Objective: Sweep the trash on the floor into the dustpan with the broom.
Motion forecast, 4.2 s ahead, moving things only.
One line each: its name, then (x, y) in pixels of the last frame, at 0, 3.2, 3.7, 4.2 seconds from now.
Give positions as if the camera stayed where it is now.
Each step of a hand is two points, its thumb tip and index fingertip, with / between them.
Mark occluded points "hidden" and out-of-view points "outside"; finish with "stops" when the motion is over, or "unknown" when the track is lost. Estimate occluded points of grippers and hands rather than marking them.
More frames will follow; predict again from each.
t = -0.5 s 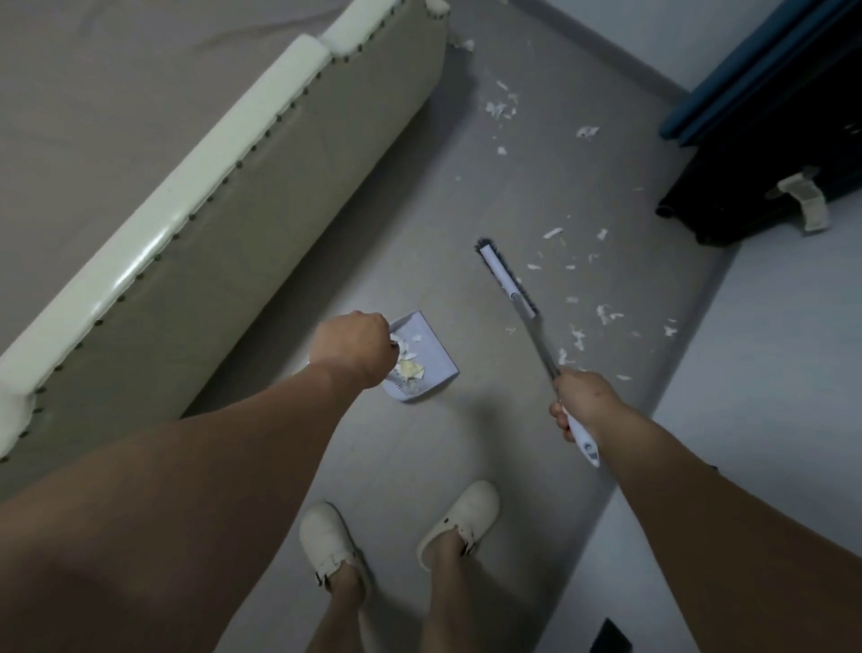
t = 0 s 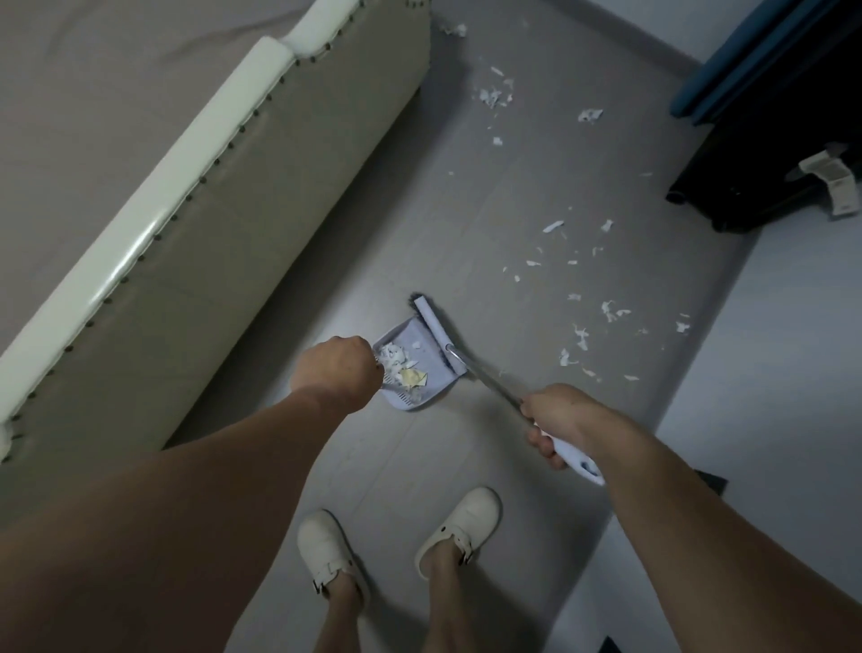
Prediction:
lavender long-handled broom: (488, 381) hidden (728, 420) (758, 378)
lavender long-handled dustpan: (409, 366) (590, 379) (602, 374) (629, 352)
heap of white and yellow paper scraps: (403, 369) (586, 381) (599, 376) (626, 352)
scattered white paper scraps: (609, 315) (609, 315) (609, 315) (729, 294)
left hand: (364, 359)/(357, 371) (550, 366)/(535, 368) (543, 348)/(533, 358) (590, 352)/(579, 362)

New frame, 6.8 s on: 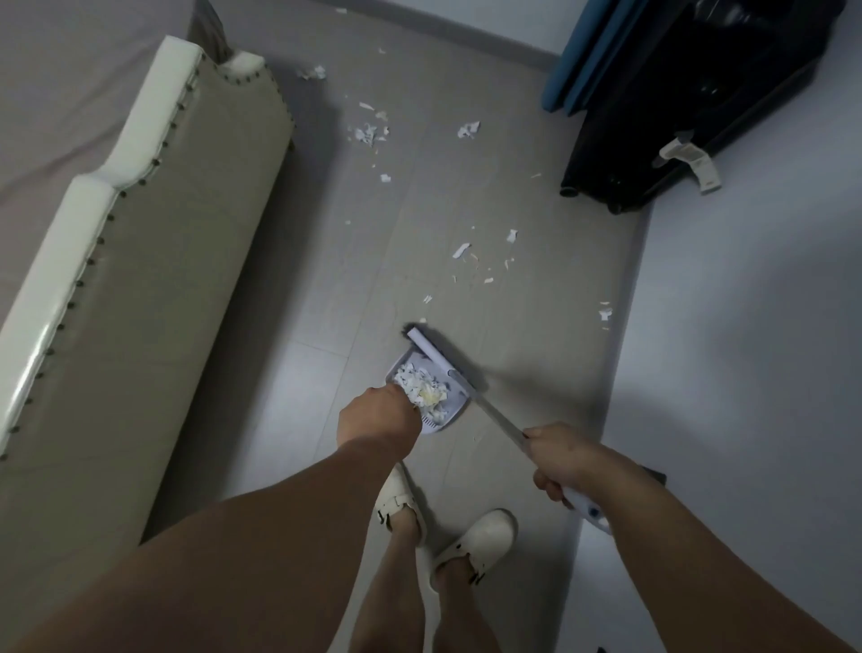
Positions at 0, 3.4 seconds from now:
lavender long-handled broom: (490, 411) (407, 341)
lavender long-handled dustpan: (426, 390) (316, 373)
heap of white and yellow paper scraps: (423, 389) (314, 373)
left hand: (401, 404)/(397, 410) (278, 382)/(272, 389)
right hand: (541, 452)/(525, 465) (418, 379)/(402, 384)

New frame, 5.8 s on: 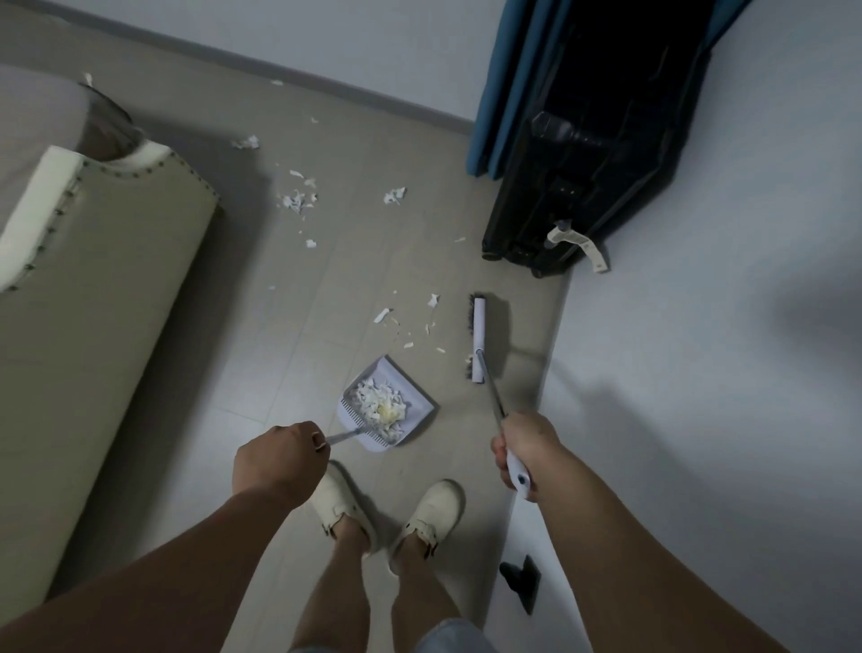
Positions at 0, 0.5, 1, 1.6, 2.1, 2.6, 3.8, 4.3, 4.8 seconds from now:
lavender long-handled broom: hidden (443, 375) (409, 352) (365, 363) (372, 318) (376, 336) hidden hidden (245, 325)
lavender long-handled dustpan: (384, 405) (352, 378) (329, 369) (307, 369) (303, 372) (300, 370) (182, 359) (135, 351) (174, 385)
heap of white and yellow paper scraps: (382, 407) (350, 378) (329, 369) (307, 369) (303, 371) (303, 369) (183, 358) (133, 351) (174, 384)
left hand: (316, 436)/(315, 444) (291, 408)/(289, 418) (277, 390)/(279, 398) (265, 394)/(270, 402) (262, 389)/(262, 396) (257, 390)/(261, 398) (88, 417)/(94, 422) (59, 428)/(69, 441) (94, 446)/(99, 455)

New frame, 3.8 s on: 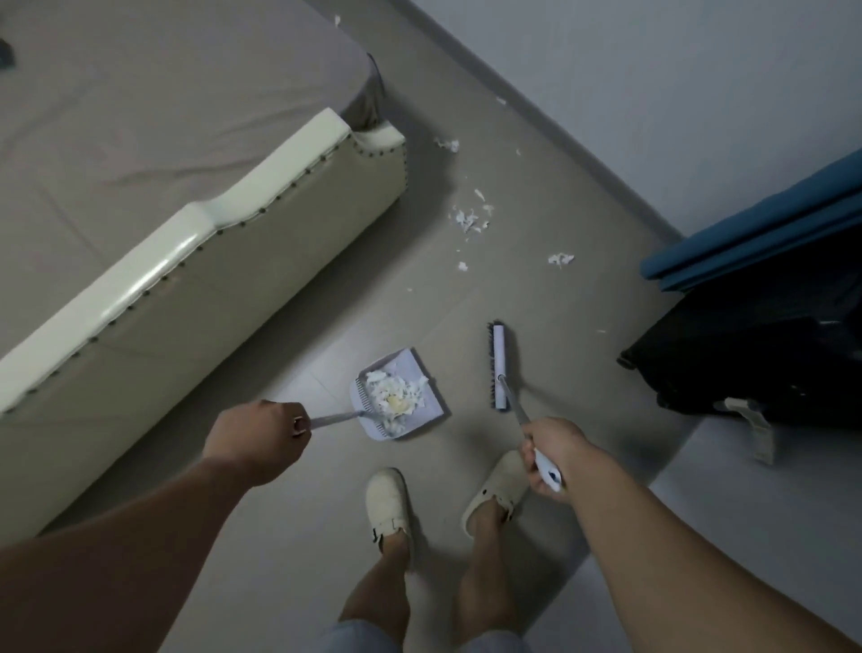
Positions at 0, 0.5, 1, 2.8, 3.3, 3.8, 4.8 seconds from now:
lavender long-handled broom: hidden hidden (467, 397) (710, 285) (680, 282) (652, 279) (659, 241)
lavender long-handled dustpan: (393, 397) (355, 367) (369, 412) (546, 296) (568, 286) (557, 285) (544, 279)
heap of white and yellow paper scraps: (395, 397) (353, 366) (368, 411) (546, 296) (568, 285) (558, 285) (545, 278)
small clump of white paper scraps: (560, 259) (560, 259) (560, 259) (560, 259) (585, 241) (642, 200) (592, 227)
left hand: (303, 421)/(299, 423) (273, 418)/(273, 431) (289, 444)/(284, 450) (499, 303)/(489, 314) (524, 292)/(518, 302) (514, 295)/(508, 305) (500, 287)/(494, 297)

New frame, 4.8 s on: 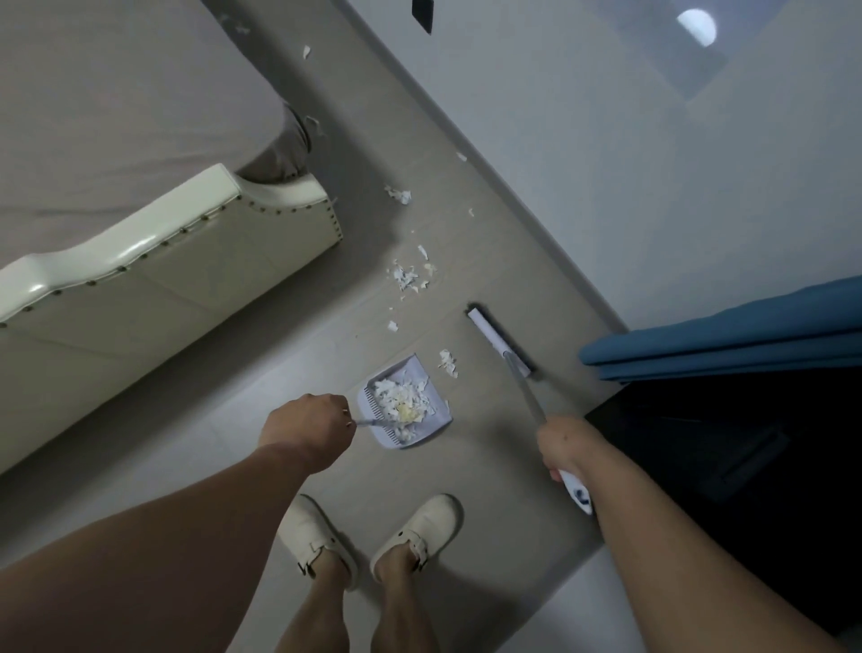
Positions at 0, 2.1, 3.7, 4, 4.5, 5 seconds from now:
lavender long-handled broom: (524, 388) (282, 370) (279, 383) (296, 387) (270, 430) (366, 324)
lavender long-handled dustpan: (401, 404) (194, 371) (195, 388) (195, 389) (188, 407) (224, 376)
heap of white and yellow paper scraps: (403, 403) (190, 370) (194, 387) (196, 386) (188, 402) (222, 373)
cluster of white paper scraps: (409, 276) (409, 276) (409, 276) (409, 276) (409, 276) (307, 256)
left hand: (342, 412)/(339, 419) (154, 382)/(153, 392) (144, 415)/(148, 415) (132, 430)/(136, 434) (130, 442)/(129, 443) (147, 415)/(150, 422)
right hand: (547, 454)/(539, 459) (336, 403)/(344, 397) (305, 429)/(318, 429) (347, 445)/(347, 422) (311, 477)/(312, 451) (403, 374)/(388, 371)

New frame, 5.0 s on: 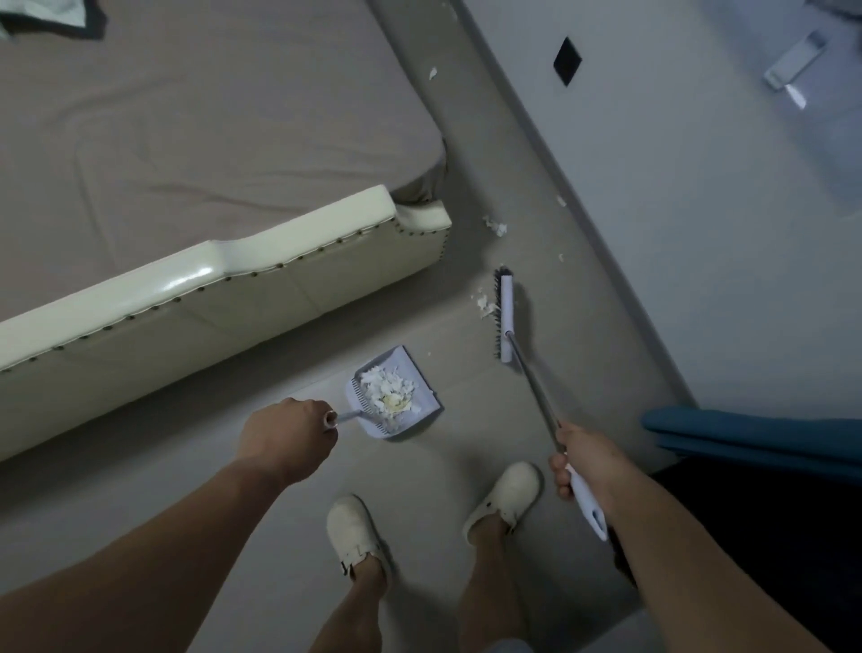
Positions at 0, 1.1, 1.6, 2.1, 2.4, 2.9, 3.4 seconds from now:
lavender long-handled broom: (529, 377) (605, 294) (536, 323) (492, 348) (471, 352) (437, 371) (455, 347)
lavender long-handled dustpan: (389, 396) (501, 330) (421, 361) (391, 369) (371, 376) (360, 378) (369, 377)
heap of white and yellow paper scraps: (388, 393) (500, 329) (419, 361) (390, 368) (373, 372) (356, 378) (366, 375)
cluster of white paper scraps: (485, 303) (528, 299) (481, 319) (448, 332) hidden hidden hidden
left hand: (325, 420)/(321, 425) (444, 359)/(439, 370) (365, 388)/(356, 403) (340, 389)/(332, 393) (331, 393)/(323, 396) (325, 393)/(319, 400) (310, 416)/(305, 421)
right hand: (562, 434)/(545, 426) (665, 332)/(648, 342) (596, 360)/(579, 369) (527, 379)/(522, 387) (528, 382)/(509, 379) (487, 408)/(476, 405) (515, 381)/(500, 366)

